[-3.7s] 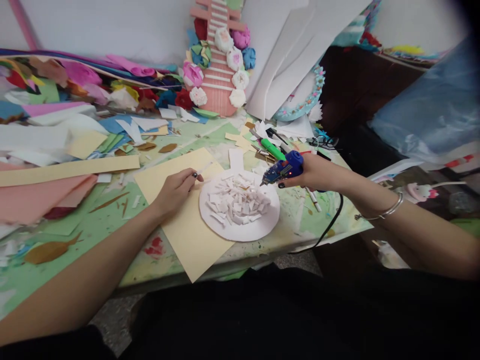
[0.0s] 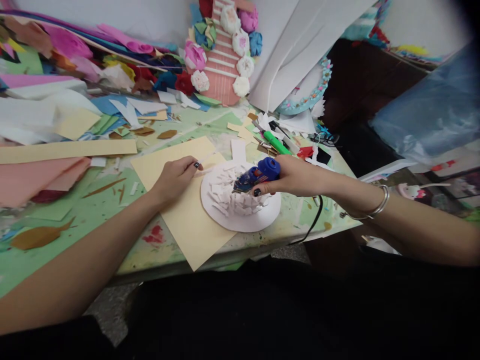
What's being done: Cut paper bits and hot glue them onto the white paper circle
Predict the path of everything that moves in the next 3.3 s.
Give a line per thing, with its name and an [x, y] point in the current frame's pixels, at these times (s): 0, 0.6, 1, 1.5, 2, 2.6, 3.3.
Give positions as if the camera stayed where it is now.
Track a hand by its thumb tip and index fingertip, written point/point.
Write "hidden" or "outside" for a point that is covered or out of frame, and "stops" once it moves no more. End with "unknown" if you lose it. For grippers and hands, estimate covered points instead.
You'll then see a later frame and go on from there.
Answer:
blue hot glue gun: [259, 174] [301, 182] [289, 161] [263, 145] [248, 143] [233, 165] [271, 186]
right hand: [250, 193]/[255, 190] [293, 199]/[289, 195] [282, 173]/[283, 172] [256, 157]/[268, 160] [240, 156]/[248, 160] [225, 185]/[240, 183] [266, 205]/[271, 201]

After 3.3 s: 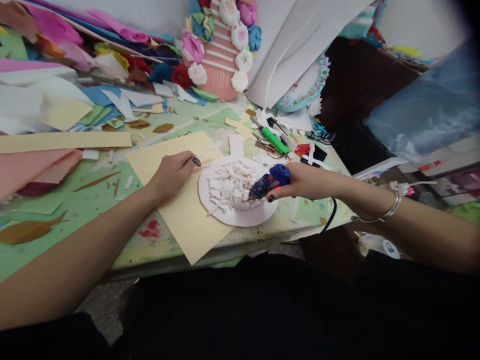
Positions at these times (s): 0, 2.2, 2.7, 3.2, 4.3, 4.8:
blue hot glue gun: [270, 180] [267, 167] [278, 162] [290, 157] [294, 160] [285, 165]
long white paper strip: [209, 161] [218, 151] [199, 140] [197, 142] hidden [303, 101]
left hand: [194, 162]/[199, 167] [217, 173]/[204, 170] [204, 167]/[191, 163] [204, 167]/[191, 166] unknown
right hand: [265, 198]/[269, 196] [262, 186]/[255, 181] unknown

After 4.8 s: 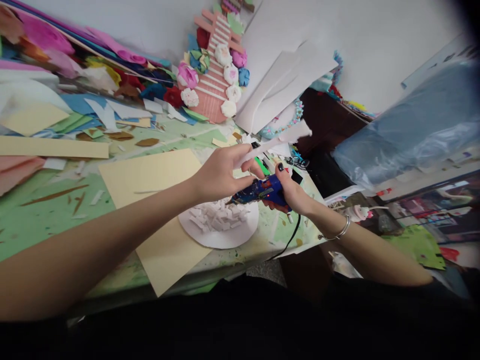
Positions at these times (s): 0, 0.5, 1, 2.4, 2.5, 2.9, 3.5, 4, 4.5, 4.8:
blue hot glue gun: [263, 190] [263, 190] [266, 191] [266, 190] [266, 190] [270, 185] [273, 197] [242, 193] [229, 159] [245, 161]
long white paper strip: [276, 141] [278, 170] [287, 185] [279, 140] [281, 141] [290, 137] [291, 155] [250, 143] [228, 115] [248, 126]
left hand: [253, 178]/[243, 172] [248, 180]/[239, 180] [252, 182]/[255, 186] [266, 182]/[253, 169] [265, 183]/[254, 170] [273, 177]/[259, 170] [275, 191]/[258, 181] [239, 186]/[218, 184] [223, 154]/[204, 152] [239, 159]/[227, 156]
right hand: [277, 164]/[268, 205] [272, 167]/[264, 203] [275, 166]/[266, 202] [280, 167]/[266, 203] [279, 167]/[267, 204] [272, 187]/[274, 202] [267, 209]/[284, 210] [237, 208]/[259, 206] [228, 174]/[241, 171] [245, 175]/[255, 174]

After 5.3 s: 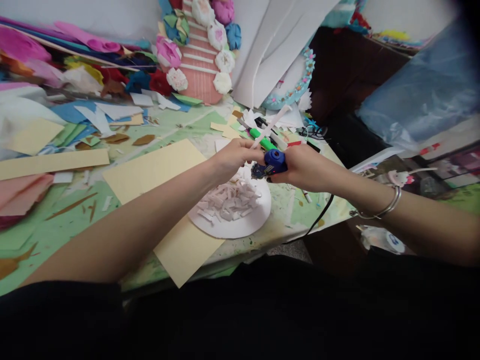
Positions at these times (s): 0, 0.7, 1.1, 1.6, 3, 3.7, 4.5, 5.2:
blue hot glue gun: [271, 164] [277, 189] [264, 202] [213, 195] [281, 168] [288, 168] [339, 186] [339, 186]
long white paper strip: [271, 124] [275, 142] [250, 150] [183, 142] [179, 153] [168, 149] [200, 160] [196, 167]
left hand: [264, 162]/[253, 161] [270, 188]/[252, 186] [250, 201]/[226, 195] [201, 195]/[171, 194] [175, 185]/[172, 176] [166, 168]/[162, 171] [185, 172]/[184, 175] [185, 174]/[187, 176]
right hand: [271, 179]/[283, 180] [276, 203]/[288, 203] [263, 215]/[279, 218] [222, 209]/[232, 208] [294, 176]/[283, 167] [290, 183]/[293, 170] [297, 160]/[289, 160] [268, 151]/[270, 149]

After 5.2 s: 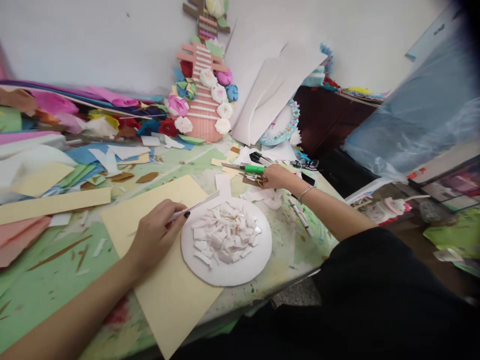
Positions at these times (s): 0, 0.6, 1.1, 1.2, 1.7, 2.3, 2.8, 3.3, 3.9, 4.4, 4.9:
long white paper strip: [197, 205] [203, 208] [220, 240] [216, 244] [215, 232] [201, 235] [200, 247] [208, 256] [204, 262] [206, 261] hidden
gold-handled scissors: [253, 180] [278, 205] [256, 254] [254, 255] [254, 263] [241, 258] [233, 264] [230, 280] [232, 278] [229, 286] [236, 275]
left hand: [185, 214]/[186, 215] [188, 219]/[192, 215] [195, 264]/[217, 252] [191, 268]/[213, 254] [191, 251]/[207, 237] [187, 246]/[192, 234] [198, 254]/[202, 250] [205, 272]/[213, 265] [194, 268]/[201, 265] [199, 272]/[211, 270] [195, 249]/[199, 252]
right hand: [266, 184]/[267, 181] [280, 193]/[272, 212] [245, 249]/[255, 264] [240, 253]/[253, 267] [239, 254]/[251, 281] [225, 245]/[237, 276] [219, 248]/[235, 277] [216, 277]/[231, 301] [221, 270]/[233, 293] [213, 286]/[230, 305] [226, 265]/[237, 288]

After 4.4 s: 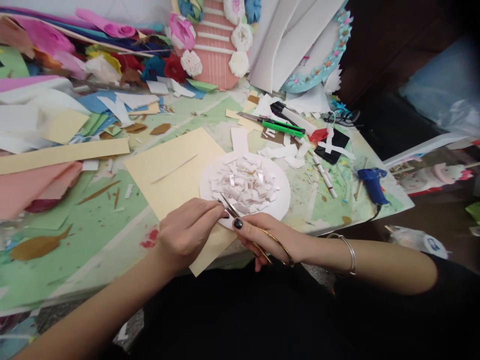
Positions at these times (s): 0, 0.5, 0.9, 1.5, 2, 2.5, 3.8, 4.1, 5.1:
gold-handled scissors: [249, 228] [256, 220] [315, 150] [310, 140] [308, 141] [304, 142] [306, 142] [306, 141] [311, 139]
small white paper bit: hidden [206, 225] [206, 225] [206, 225] [206, 225] [206, 225] [207, 226] [228, 170] hidden
left hand: [218, 216]/[229, 215] [213, 197]/[217, 200] [222, 179]/[225, 181] [190, 193]/[195, 192] [169, 190]/[165, 182] [209, 174]/[208, 171] [205, 219]/[213, 222] [229, 166]/[228, 169] [238, 160]/[244, 164]
right hand: [232, 228]/[248, 246] [244, 212]/[255, 233] [332, 112]/[304, 153] [327, 109]/[306, 140] [324, 110]/[300, 144] [326, 109]/[298, 146] [322, 110]/[301, 145] [322, 109]/[301, 144] [328, 111]/[302, 143]

